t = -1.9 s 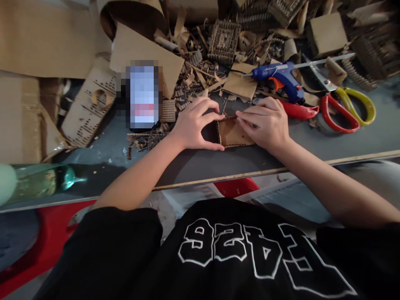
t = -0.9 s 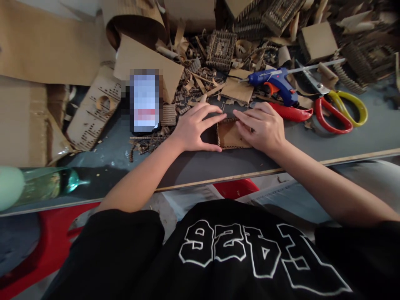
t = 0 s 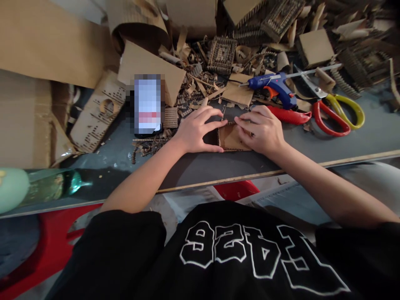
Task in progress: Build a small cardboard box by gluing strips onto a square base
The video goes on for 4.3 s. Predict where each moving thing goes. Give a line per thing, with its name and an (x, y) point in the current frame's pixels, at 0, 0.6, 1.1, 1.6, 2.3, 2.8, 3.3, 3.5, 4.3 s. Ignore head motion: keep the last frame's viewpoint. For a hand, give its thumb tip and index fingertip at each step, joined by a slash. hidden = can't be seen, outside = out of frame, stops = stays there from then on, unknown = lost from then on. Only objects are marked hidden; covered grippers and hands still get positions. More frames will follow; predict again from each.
long corrugated cardboard strip: hidden hidden hidden hidden hidden hidden (246, 123) (245, 120) (238, 117)
left hand: (223, 154)/(226, 123) (171, 101)/(142, 103) (175, 94)/(143, 95) (190, 88)/(175, 79) (170, 63)/(167, 37) (192, 101)/(195, 99) (246, 127)/(245, 124) (244, 125)/(243, 117) (235, 124)/(236, 112)
right hand: (237, 124)/(232, 123) (241, 125)/(235, 105) (240, 126)/(234, 108) (240, 126)/(236, 113) (244, 124)/(238, 113) (272, 111)/(266, 101) (248, 129)/(242, 117) (246, 121)/(238, 120) (254, 116)/(247, 115)

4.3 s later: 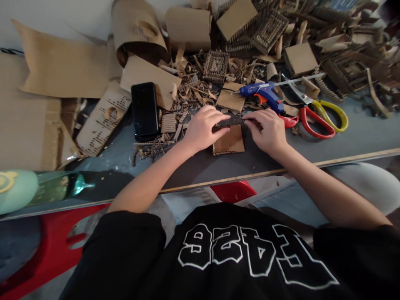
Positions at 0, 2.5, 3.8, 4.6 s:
red and yellow scissors: (311, 106) (252, 136) (312, 119) (312, 119)
blue hot glue gun: (262, 92) (262, 92) (263, 87) (296, 32)
long corrugated cardboard strip: (231, 122) (217, 116) (220, 128) (214, 124)
left hand: (229, 129)/(230, 117) (217, 110)/(222, 123) (227, 130)/(220, 124) (225, 137)/(217, 128)
right hand: (246, 121)/(240, 120) (252, 155)/(263, 151) (256, 101)/(271, 98) (276, 78)/(294, 70)

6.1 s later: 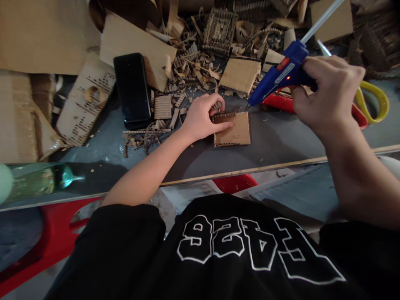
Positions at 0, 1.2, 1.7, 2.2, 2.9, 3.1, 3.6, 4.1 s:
blue hot glue gun: (284, 72) (306, 38) (287, 57) stops
long corrugated cardboard strip: (216, 108) (215, 102) (233, 112) (236, 111) (240, 111) stops
left hand: (229, 123)/(222, 111) (222, 108)/(224, 92) (233, 115)/(232, 97) (235, 130)/(227, 109) (232, 127)/(236, 111) (231, 127)/(235, 112) (232, 126)/(234, 112) (235, 127)/(235, 111)
right hand: (290, 95)/(284, 79) (294, 74)/(319, 36) (245, 110)/(236, 106) (250, 108)/(246, 109) (245, 111)/(240, 113) (245, 110)/(241, 113) stops

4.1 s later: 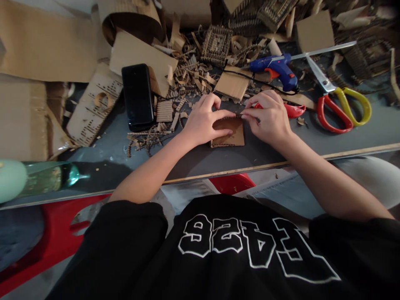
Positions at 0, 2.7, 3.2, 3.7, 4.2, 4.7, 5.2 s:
square cardboard box base: (227, 133) hidden (221, 106) (220, 107) (222, 103) (223, 103) (226, 95)
red and yellow scissors: (333, 94) (276, 106) (271, 104) (269, 104) (272, 106) (324, 77) (313, 85)
long corrugated cardboard strip: (236, 115) hidden (221, 90) (222, 91) (223, 90) (222, 84) (214, 81)
right hand: (242, 113)/(238, 118) (262, 123)/(283, 113) (258, 120)/(282, 113) (250, 124)/(274, 111) (254, 120)/(281, 119) (300, 84)/(326, 92) (249, 105)/(248, 101)

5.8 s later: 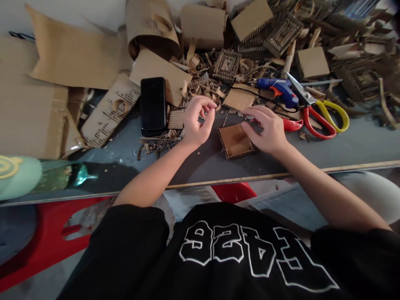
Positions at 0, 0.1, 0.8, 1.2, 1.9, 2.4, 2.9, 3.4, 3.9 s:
thin corrugated cardboard strip: hidden hidden hidden hidden (180, 125) (232, 118) (229, 124) stops
small ribbed cardboard piece: (176, 118) (176, 118) (176, 122) (173, 111) (156, 79) stops
left hand: (212, 105)/(210, 107) (207, 95)/(205, 94) (185, 119)/(186, 105) (173, 110)/(171, 101) (184, 127)/(184, 126) (227, 118)/(225, 120) (226, 140)/(225, 116) (224, 142)/(224, 127) (224, 142)/(225, 130)
right hand: (242, 125)/(236, 114) (233, 154)/(229, 125) (237, 152)/(231, 130) (236, 150)/(232, 133) (236, 148)/(233, 132) (239, 122)/(233, 117) (236, 120)/(233, 122) (234, 124)/(229, 126) (235, 123)/(230, 126)

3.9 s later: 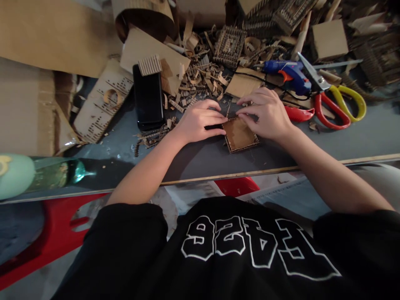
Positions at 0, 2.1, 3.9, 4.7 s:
blue hot glue gun: (289, 73) (299, 60) (319, 31) (252, 90)
left hand: (227, 135)/(228, 122) (233, 140)/(223, 140) (231, 124)/(227, 127) (220, 135)/(226, 132)
right hand: (239, 114)/(234, 118) (297, 67)/(298, 72) (295, 66)/(313, 60) (257, 107)/(265, 100)

